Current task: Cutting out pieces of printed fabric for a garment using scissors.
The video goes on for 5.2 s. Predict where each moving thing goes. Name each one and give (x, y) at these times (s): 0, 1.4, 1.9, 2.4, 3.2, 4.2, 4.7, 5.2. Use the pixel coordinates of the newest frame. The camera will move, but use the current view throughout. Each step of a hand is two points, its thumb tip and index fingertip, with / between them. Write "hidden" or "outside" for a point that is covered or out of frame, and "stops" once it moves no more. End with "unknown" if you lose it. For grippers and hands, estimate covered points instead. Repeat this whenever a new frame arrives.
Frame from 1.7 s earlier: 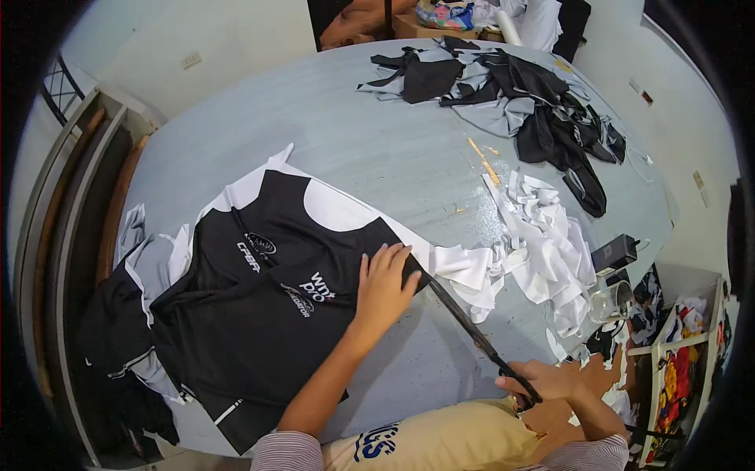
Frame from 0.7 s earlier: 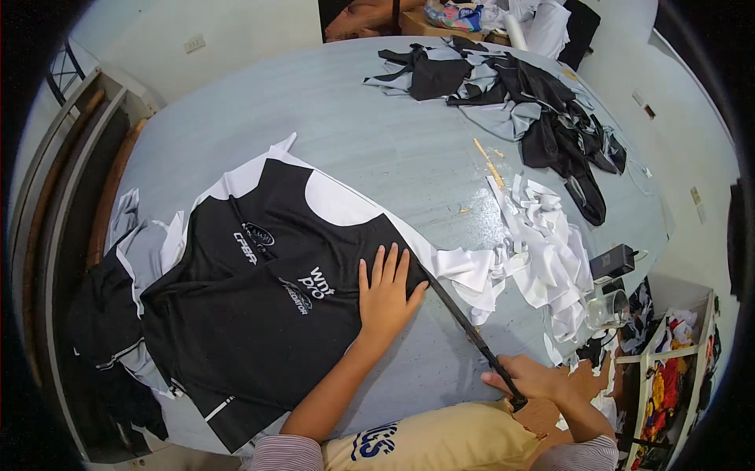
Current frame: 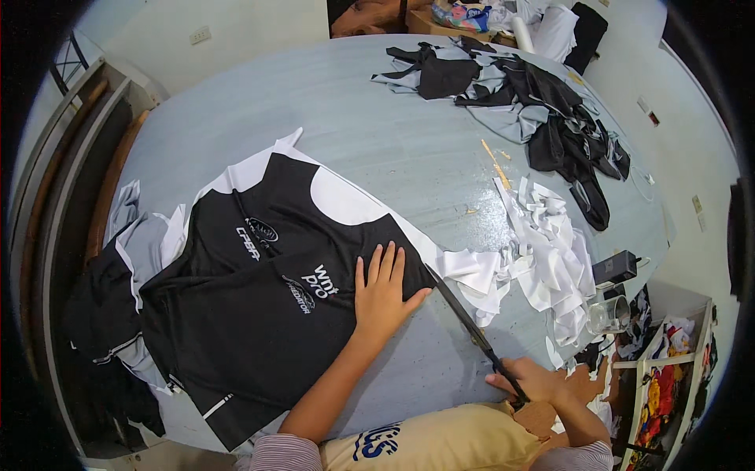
large black tailor's scissors: (481, 339) (468, 317) (462, 312) (465, 310) (464, 311) (455, 287) stops
right hand: (487, 378)/(508, 384) (474, 364)/(498, 363) (471, 357)/(491, 358) (478, 351)/(490, 355) (481, 351)/(490, 358) (474, 328)/(481, 334) stops

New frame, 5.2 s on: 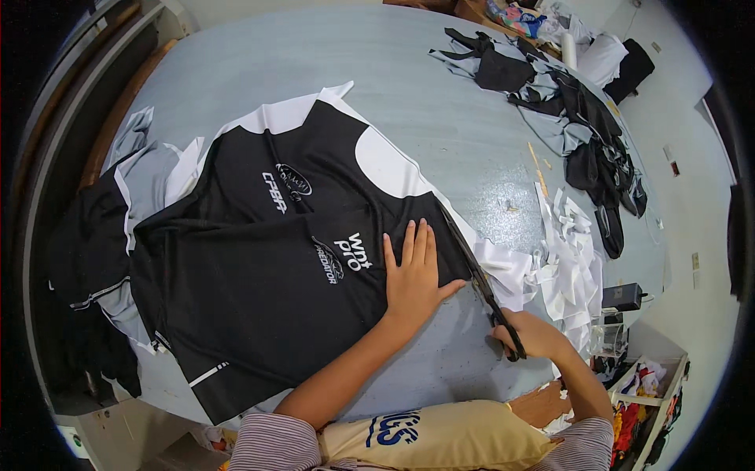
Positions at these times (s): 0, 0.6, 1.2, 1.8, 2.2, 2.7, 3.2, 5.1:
large black tailor's scissors: (483, 284) (481, 288) (478, 292) (479, 289) (476, 277) (476, 276) (476, 272) (561, 292)
right hand: (494, 331)/(500, 335) (494, 332)/(501, 337) (485, 338)/(501, 339) (491, 332)/(499, 339) (487, 324)/(497, 328) (493, 320)/(505, 324) (493, 311)/(498, 317) (528, 321)/(546, 319)

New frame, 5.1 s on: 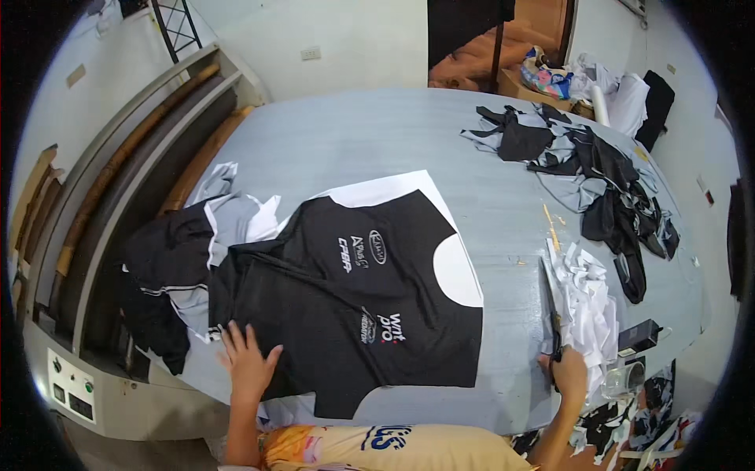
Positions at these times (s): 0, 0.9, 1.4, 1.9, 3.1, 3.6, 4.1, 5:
black printed jersey panel with white edges: (334, 300) (317, 306) (335, 335) (383, 291) (433, 157) (396, 235) (384, 264) (373, 280)
large black tailor's scissors: (554, 324) (551, 341) (551, 341) (551, 341) (551, 341) (551, 341) (551, 341) (559, 326)
left hand: (280, 348)/(248, 328) (426, 393)/(426, 385) (301, 439)/(321, 424) (278, 211)/(279, 205) (367, 210)/(354, 209) (363, 354)/(358, 341) (269, 237)/(255, 228) (469, 317)/(480, 298)
right hand: (539, 363)/(559, 362) (432, 232)/(450, 220) (487, 256)/(481, 249) (518, 140)/(513, 142) (525, 226)/(531, 223) (548, 239)/(553, 221) (503, 280)/(515, 261) (552, 370)/(564, 353)

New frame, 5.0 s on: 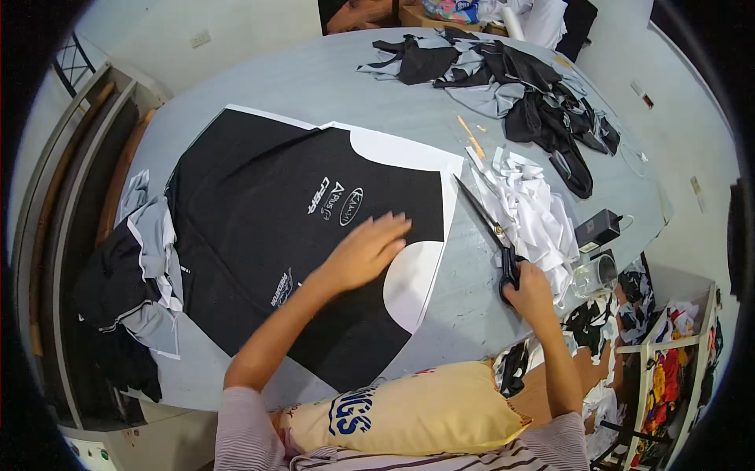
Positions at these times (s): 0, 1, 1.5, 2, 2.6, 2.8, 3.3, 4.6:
black printed jersey panel with white edges: (289, 235) (301, 218) stops
large black tailor's scissors: (498, 233) (489, 321) (472, 298) (468, 296) (469, 298) stops
left hand: (399, 247)/(407, 225) (410, 303)/(388, 253) (415, 315)/(397, 276) (413, 313)/(387, 271) unknown
right hand: (512, 284)/(520, 264) (526, 367)/(523, 355) (512, 350)/(518, 335) (511, 348)/(513, 332) (514, 348)/(519, 333) (514, 346)/(523, 331) (516, 345)/(525, 330) (512, 340)/(525, 333)

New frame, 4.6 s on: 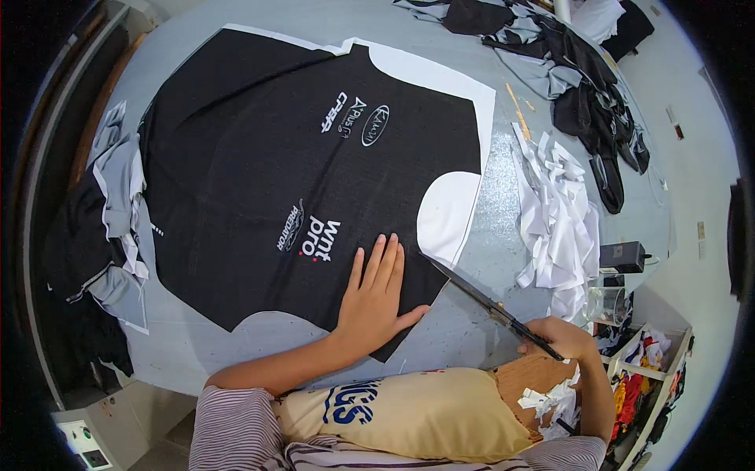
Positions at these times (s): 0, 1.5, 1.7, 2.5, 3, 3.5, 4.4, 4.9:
large black tailor's scissors: (500, 313) (479, 317) (478, 318) (478, 317) (471, 313) (475, 313) (463, 301) (463, 301)
right hand: (519, 353)/(531, 346) (495, 361)/(509, 372) (493, 361)/(507, 372) (491, 363)/(504, 368) (483, 362)/(501, 364) (483, 361)/(502, 366) (470, 351)/(489, 361) (467, 349)/(484, 362)

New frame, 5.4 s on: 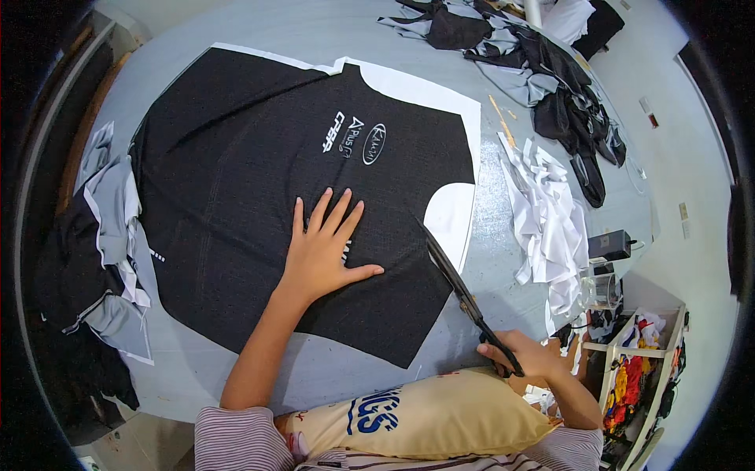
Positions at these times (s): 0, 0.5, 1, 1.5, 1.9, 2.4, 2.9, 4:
black printed jersey panel with white edges: (302, 193) (294, 195) (287, 196) (281, 197) (305, 278) (313, 280) (311, 277) hidden
large black tailor's scissors: (470, 306) (469, 304) (472, 304) (484, 324) (512, 324) (478, 325) (452, 302) (446, 294)
right hand: (477, 348)/(492, 359) (477, 348)/(493, 360) (479, 348)/(493, 360) (501, 369)/(509, 372) (520, 369)/(519, 371) (498, 367)/(505, 368) (466, 347)/(476, 354) (453, 335)/(470, 352)

